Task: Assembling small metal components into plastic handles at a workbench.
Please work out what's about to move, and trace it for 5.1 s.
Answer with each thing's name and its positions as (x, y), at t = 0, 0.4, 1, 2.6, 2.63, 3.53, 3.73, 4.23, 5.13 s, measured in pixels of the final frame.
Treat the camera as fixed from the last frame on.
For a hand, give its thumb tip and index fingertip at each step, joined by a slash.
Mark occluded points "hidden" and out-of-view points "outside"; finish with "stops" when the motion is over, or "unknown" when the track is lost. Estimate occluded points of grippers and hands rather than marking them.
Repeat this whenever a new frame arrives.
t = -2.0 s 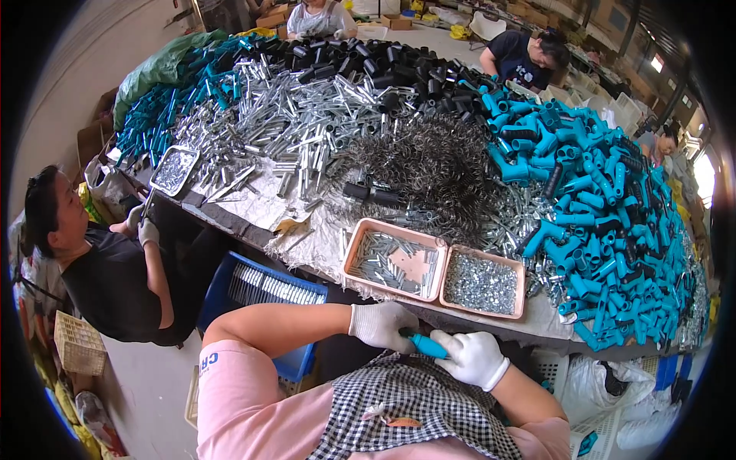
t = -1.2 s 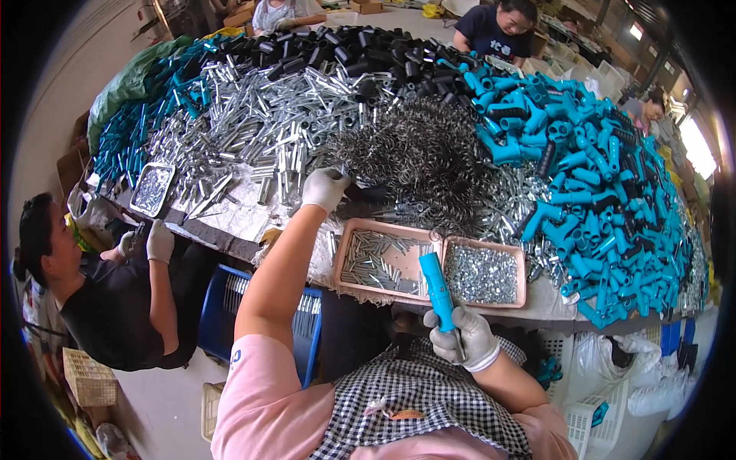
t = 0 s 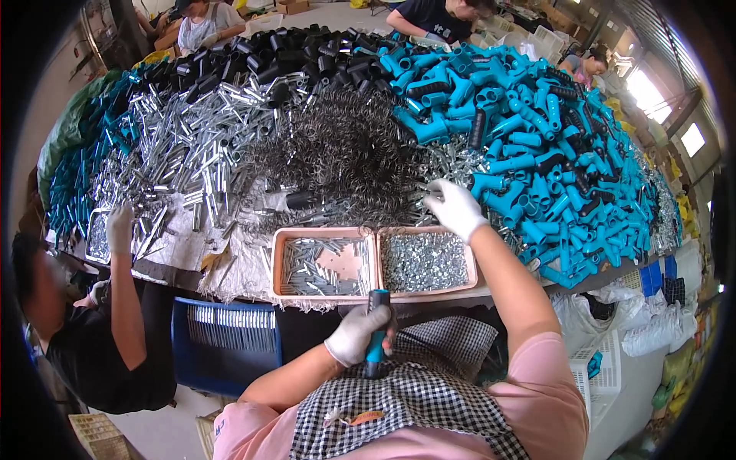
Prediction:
teal sleeve with metal barrel: (375, 344) (376, 339) (372, 318) hidden hidden (303, 289) (304, 304) (306, 337) hidden
black grip sleeve: (378, 308) (379, 306) (388, 313) (399, 364) (397, 369) (372, 321) (381, 334) (383, 339) (369, 330)
small metal pin: (427, 189) (400, 139) (411, 300) hidden hidden hidden hidden hidden hidden
teal pistol-grip handle: hidden hidden hidden (445, 355) (444, 358) (425, 356) (430, 337) (436, 334) (429, 333)
left hand: (388, 308)/(391, 321) (397, 330)/(393, 336) (382, 324)/(370, 310) (381, 377)/(380, 363) (380, 388)/(380, 376) (349, 303)/(347, 292) (362, 339)/(361, 325) (356, 346)/(356, 331) (356, 332)/(348, 325)
right hand: (422, 204)/(426, 192) (401, 154)/(402, 151) (425, 292)/(422, 284) (447, 359)/(432, 351) (446, 363)/(431, 361) (430, 331)/(395, 331) (426, 342)/(416, 324) (428, 351)/(409, 322) (456, 364)/(434, 341)

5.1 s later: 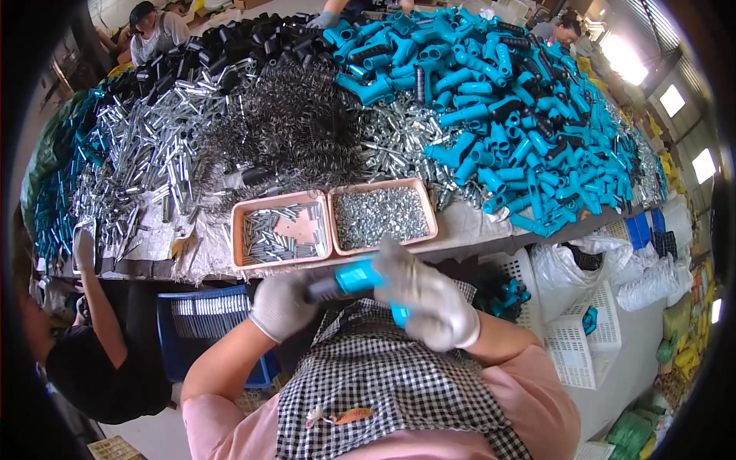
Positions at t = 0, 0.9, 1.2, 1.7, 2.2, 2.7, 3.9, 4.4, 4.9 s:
teal sleeve with metal barrel: hidden hidden (298, 346) (267, 223) (335, 273) (362, 300) (366, 312) stops
black grip sleeve: (324, 289) (349, 315) (347, 326) (293, 260) hidden hidden (285, 317) hidden hidden
teal pistol-grip handle: (374, 279) (374, 306) (393, 281) (328, 305) (310, 327) (294, 346) (253, 312) (258, 327) (258, 326)
metal nozzle tip: hidden hidden hidden hidden (382, 150) (382, 289) (395, 310) (392, 299) (397, 301)
left hand: (317, 296)/(309, 290) (340, 331)/(336, 319) (334, 354)/(331, 344) (247, 215)/(267, 204) (339, 279)/(341, 285) (365, 308)/(361, 317) (363, 326)/(344, 310) stops
right hand: (411, 314)/(378, 286) (392, 326)/(367, 288) (391, 315)/(364, 301) (337, 322)/(306, 272) (397, 162)/(398, 151) (393, 294)/(387, 286) (383, 301)/(395, 322) (388, 316)/(386, 287) (385, 310)/(394, 314)

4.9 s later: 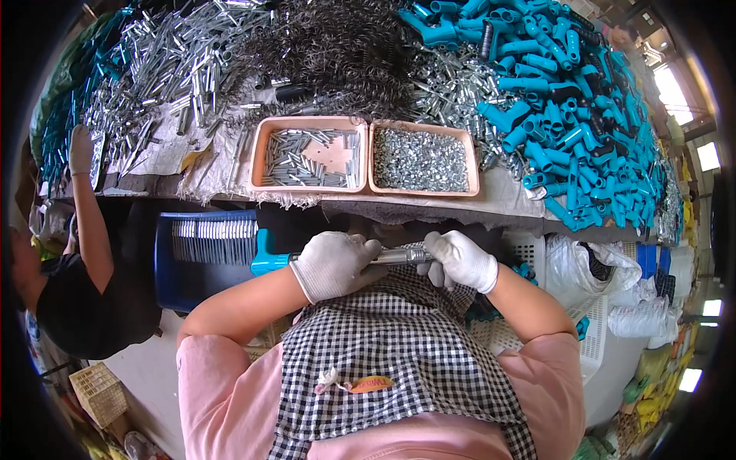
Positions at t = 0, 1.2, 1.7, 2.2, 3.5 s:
teal sleeve with metal barrel: (385, 256) (379, 266) (378, 236) hidden hidden
black grip sleeve: hidden hidden (293, 246) (401, 233) hidden
teal pistol-grip handle: (266, 256) hidden (266, 242) (435, 254) hidden
metal nozzle tip: (422, 255) (420, 264) (418, 230) hidden hidden
left hand: (381, 274)/(365, 255) (381, 284)/(375, 267) (376, 247)/(362, 231) (396, 221)/(405, 223) (399, 246)/(399, 241)
right hand: (410, 263)/(414, 268) (412, 276)/(419, 258) (440, 245)/(409, 237) (435, 246)/(423, 242) (389, 220)/(388, 220)

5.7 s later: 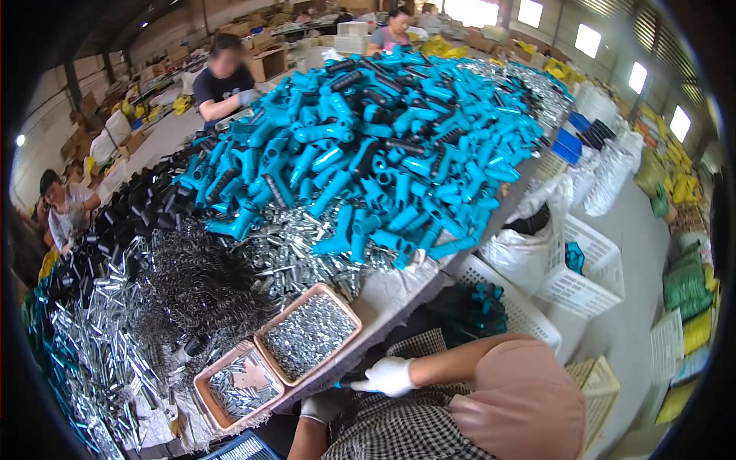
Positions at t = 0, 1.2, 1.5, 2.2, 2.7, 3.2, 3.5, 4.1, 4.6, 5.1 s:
metal barrel tube: hidden hidden hidden hidden (214, 396) (309, 400) (310, 394) (312, 401) (374, 376) (395, 324)
metal piston rod: hidden hidden hidden hidden (189, 389) (299, 397) (333, 376) (317, 389) (402, 396) (413, 345)
left hand: (335, 390)/(341, 379) (382, 392)/(380, 389) (370, 380)/(368, 374) (160, 380)/(152, 384) (226, 405)/(215, 387) (326, 401)/(297, 380) (323, 401)/(310, 387) (322, 411)/(317, 391) (321, 361)/(316, 341) (226, 329)/(229, 324)
right hand: (377, 390)/(357, 386) (467, 312)/(474, 301) (459, 311)/(457, 305) (354, 378)/(347, 375) (313, 411)/(294, 399) (288, 413)/(284, 399) (375, 365)/(350, 365) (328, 423)/(293, 365) (359, 353)/(351, 367) (393, 292)/(377, 306)

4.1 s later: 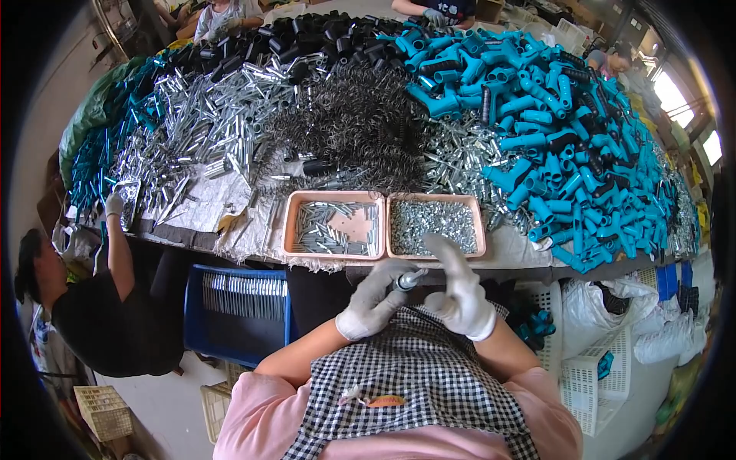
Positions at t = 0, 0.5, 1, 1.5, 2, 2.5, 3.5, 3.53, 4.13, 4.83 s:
metal barrel tube: (404, 282) (460, 302) (508, 274) (512, 265) (486, 278) (470, 263) (413, 309) (410, 310) (386, 294) (377, 305)
metal piston rod: (419, 275) (465, 336) (508, 300) (504, 285) hidden hidden hidden hidden hidden hidden
dark coil spring: hidden hidden hidden (391, 201) (415, 165) (410, 213) hidden hidden hidden hidden
left hand: (407, 296)/(414, 277) (432, 256)/(445, 237) (372, 172)/(374, 171) (390, 219)/(395, 206) (408, 194)/(410, 186) (409, 235)/(413, 207) (406, 323)/(404, 307) (403, 324)/(400, 307) (262, 294)/(258, 297) (257, 287)/(252, 284)
right hand: (428, 307)/(430, 238) (465, 274)/(448, 281) (525, 249)/(509, 248) (526, 245)/(514, 246) (500, 257)/(487, 260) (485, 263)/(468, 267) (417, 319)/(404, 286) (418, 319)/(402, 286) (396, 315)/(396, 293) (381, 320)/(383, 297)

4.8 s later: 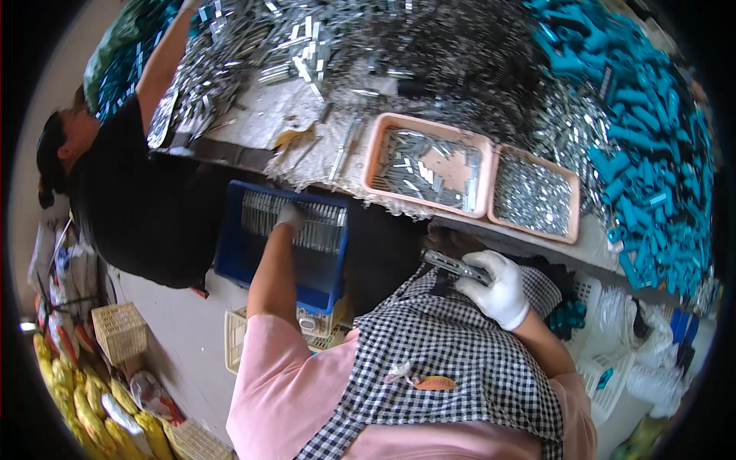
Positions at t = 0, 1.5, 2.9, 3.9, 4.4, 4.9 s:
metal barrel tube: (458, 268) (497, 276) (547, 266) (562, 264) (521, 272) (519, 288)
metal piston rod: hidden (516, 291) hidden hidden (537, 288) (531, 296)
flat metal strip: hidden (456, 251) (539, 246) hidden hidden hidden
teal slotted sleeve: hidden hidden hidden (598, 142) (502, 226) (479, 261)
left hand: (304, 209)/(298, 205) (433, 225)/(444, 231) (540, 230)/(534, 232) (597, 159)/(601, 139) (499, 261)/(511, 216) (453, 289)/(471, 183)
right hand: (458, 285)/(467, 261) (497, 289)/(512, 275) (535, 280)/(553, 263) (556, 280)/(567, 267) (519, 291)/(535, 273) (506, 298)/(525, 279)

